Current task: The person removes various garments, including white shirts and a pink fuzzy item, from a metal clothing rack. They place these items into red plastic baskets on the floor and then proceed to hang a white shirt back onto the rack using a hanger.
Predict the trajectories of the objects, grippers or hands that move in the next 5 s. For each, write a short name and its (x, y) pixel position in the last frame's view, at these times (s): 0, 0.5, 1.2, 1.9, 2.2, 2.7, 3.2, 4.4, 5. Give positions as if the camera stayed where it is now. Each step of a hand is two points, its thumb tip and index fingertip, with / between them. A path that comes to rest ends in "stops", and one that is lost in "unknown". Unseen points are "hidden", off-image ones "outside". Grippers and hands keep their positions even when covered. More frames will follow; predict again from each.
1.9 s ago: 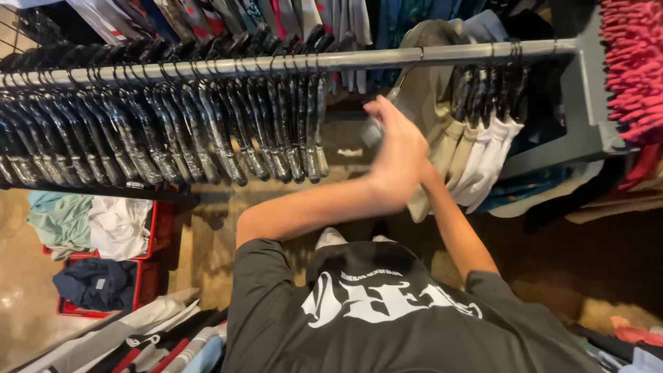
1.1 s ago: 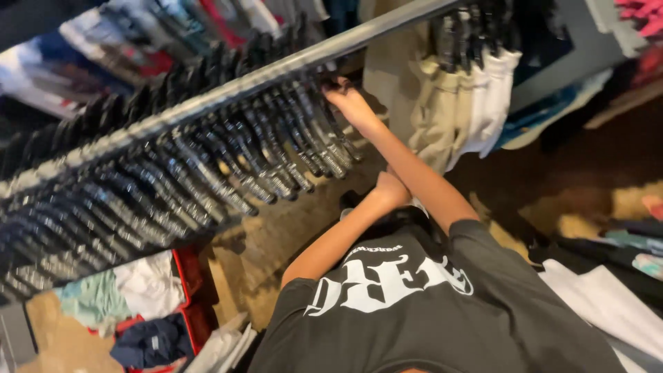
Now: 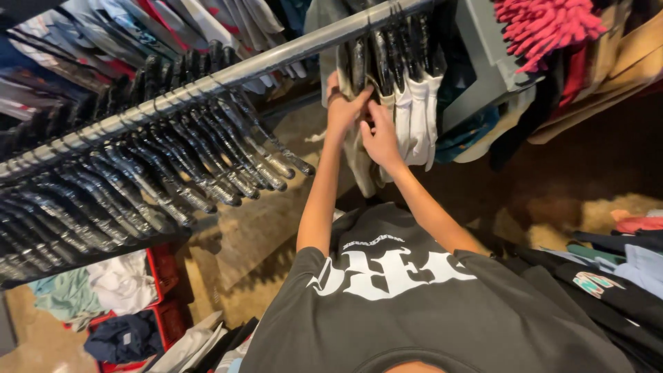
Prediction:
beige shirt: (354, 140) (325, 132) (325, 143) (334, 169) (330, 146) (302, 155) (311, 160) (301, 239) (130, 363)
black plastic-wrapped hanger: (357, 64) (307, 78) (306, 112) (306, 112) (306, 112) (306, 112) (306, 112) (306, 112) hidden
left hand: (361, 82)/(338, 70) (313, 107)/(302, 96) (343, 104)/(336, 103) (331, 150)/(320, 140) (319, 177)/(315, 160) (340, 203)/(338, 194) (345, 202)/(343, 191) (300, 221)/(296, 211) (158, 355)/(127, 357)
right hand: (362, 122)/(367, 98) (323, 95)/(329, 93) (354, 96)/(349, 89) (373, 87)/(373, 75) (343, 137)/(348, 107) (335, 202)/(329, 187) (334, 184)/(337, 182) (295, 224)/(301, 227) (160, 347)/(142, 339)

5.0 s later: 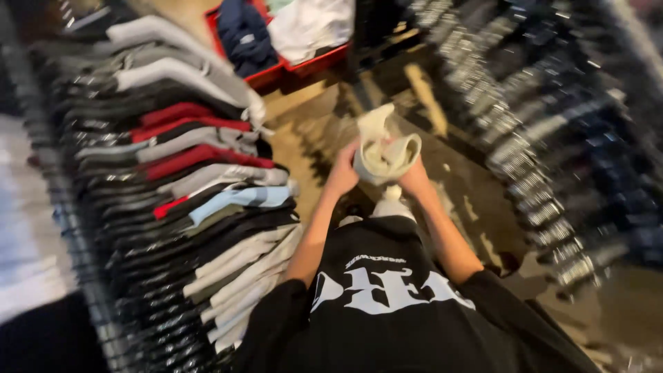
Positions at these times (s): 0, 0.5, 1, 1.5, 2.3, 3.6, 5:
beige shirt: (385, 153) (272, 9) outside (241, 29) (249, 35) (260, 30) (260, 30)
left hand: (370, 164)/(371, 136) (263, 52)/(232, 10) outside (243, 54)/(226, 17) (269, 50)/(249, 37) (400, 46)/(399, 47) outside
right hand: (378, 164)/(383, 144) (263, 21)/(257, 1) outside (257, 45)/(247, 8) (288, 56)/(293, 52) (401, 51)/(405, 49) outside

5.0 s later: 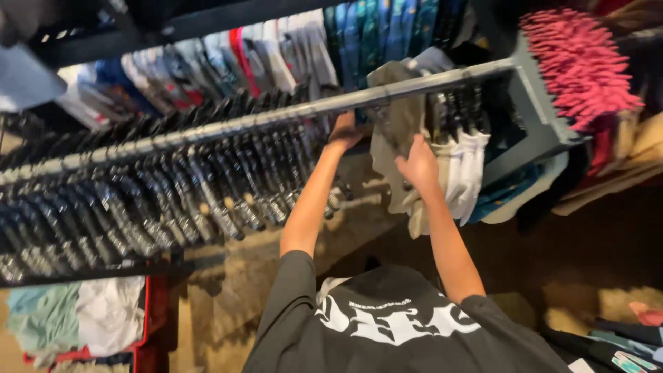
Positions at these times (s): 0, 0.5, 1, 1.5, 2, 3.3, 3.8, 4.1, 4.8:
black plastic-wrapped hanger: (371, 119) (396, 146) (402, 145) (376, 172) (326, 176) (334, 183) stops
beige shirt: (404, 155) (404, 155) (404, 155) (404, 155) (404, 155) (414, 173) (398, 188) (424, 200) (423, 196)
black plastic-wrapped hanger: (435, 116) (435, 116) (435, 116) (435, 116) (435, 116) (422, 137) (427, 154) stops
left hand: (363, 127)/(353, 98) (385, 164)/(383, 149) (352, 197)/(355, 170) (397, 236)/(393, 218) (415, 273)/(415, 250) (414, 184)/(405, 169) (402, 183)/(401, 177) (421, 180)/(417, 174) (405, 221)/(409, 194)
right hand: (402, 154)/(417, 134) (451, 191)/(438, 156) (472, 144)/(459, 138) (384, 164)/(365, 172) (321, 180)/(323, 182) (375, 161)/(381, 159) (407, 178)/(400, 174) (423, 178)/(415, 171) (420, 184)/(420, 184)

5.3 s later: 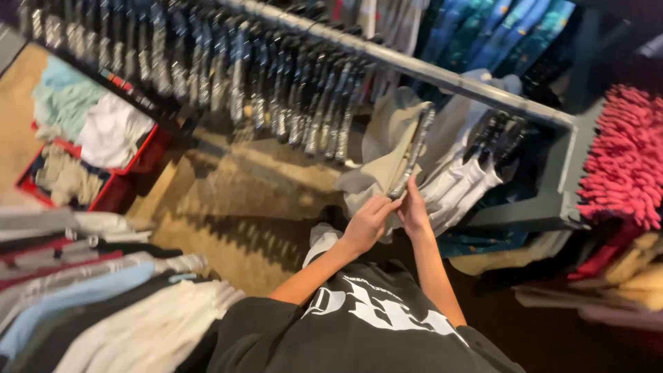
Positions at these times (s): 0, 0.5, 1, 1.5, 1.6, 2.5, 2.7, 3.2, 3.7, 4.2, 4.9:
beige shirt: (385, 155) (391, 182) (288, 219) (200, 202) (186, 185) (22, 156) (15, 150) (51, 176) stops
black plastic-wrapped hanger: (416, 145) (446, 143) (446, 143) hidden hidden hidden hidden hidden hidden hidden hidden
left hand: (384, 217)/(398, 202) (375, 236)/(380, 226) (250, 214)/(248, 197) (144, 213)/(152, 201) (136, 202)/(126, 189) outside outside (21, 136)/(10, 135) (16, 129)/(9, 120) (75, 155)/(78, 151) (244, 189)/(246, 185)
right hand: (414, 177)/(393, 176) (398, 188)/(386, 188) (242, 227)/(250, 223) (125, 231)/(107, 201) (116, 203)/(108, 188) outside outside outside outside (70, 146)/(71, 141) (237, 185)/(243, 177)

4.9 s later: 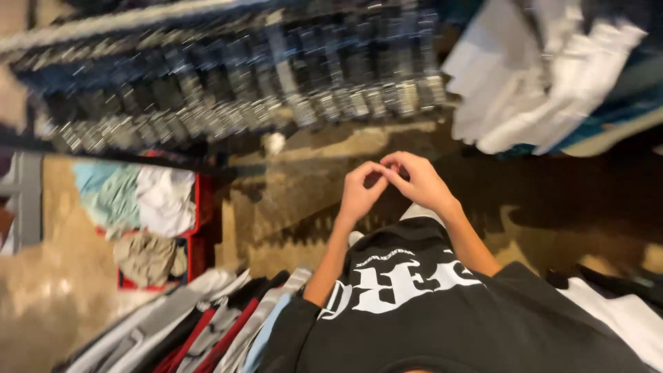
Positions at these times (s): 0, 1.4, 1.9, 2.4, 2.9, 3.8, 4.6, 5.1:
black plastic-wrapped hanger: hidden outside outside outside outside (458, 108) (525, 96) outside
left hand: (387, 177)/(386, 173) (544, 10)/(544, 12) (544, 184)/(543, 156) (537, 112)/(528, 90) (489, 158)/(479, 156) (425, 167)/(422, 168) (454, 149)/(462, 126) (520, 78)/(508, 67)
right hand: (387, 175)/(385, 166) (589, 87)/(584, 89) (499, 49)/(497, 45) (563, 77)/(568, 58) (507, 124)/(504, 117) (417, 154)/(419, 147) (442, 158)/(449, 151) (514, 60)/(519, 45)

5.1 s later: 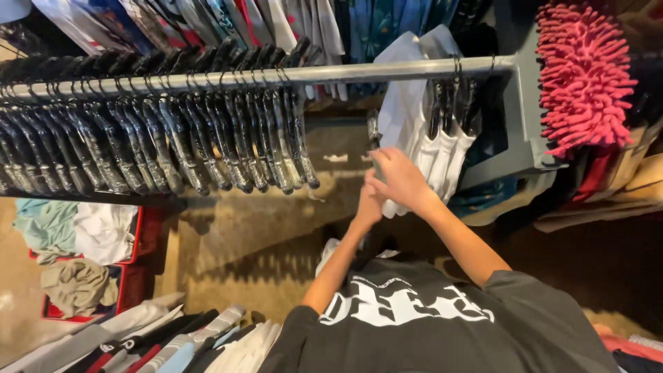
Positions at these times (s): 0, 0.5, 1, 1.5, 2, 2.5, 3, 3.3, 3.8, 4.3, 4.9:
black plastic-wrapped hanger: (374, 145) (355, 140) (358, 106) stops
white shirt: (409, 130) (409, 130) (426, 136) (402, 151) (352, 152) (346, 150) (367, 150) (366, 157) (368, 155) (375, 144) (360, 151)
black plastic-wrapped hanger: (434, 109) (434, 109) (434, 109) (413, 98) (367, 96) (362, 100) (376, 97) (376, 97) (376, 97) (370, 88) (376, 86)
left hand: (392, 184)/(385, 171) (344, 104)/(357, 116) (411, 167)/(390, 138) (411, 114)/(400, 115) (366, 113)/(350, 96) (339, 147)/(350, 130) (359, 139)/(365, 134) (364, 139)/(360, 135) (360, 136)/(356, 133) (371, 134)/(372, 118) (387, 117)/(388, 106)
right hand: (369, 177)/(377, 163) (368, 149)/(375, 137) (425, 151)/(447, 133) (399, 149)/(405, 132) (372, 123)/(370, 117) (366, 144)/(368, 122) (377, 143)/(383, 142) (385, 145)/(386, 146) (378, 149)/(373, 142) (384, 112)/(382, 113) (390, 106)/(387, 107)

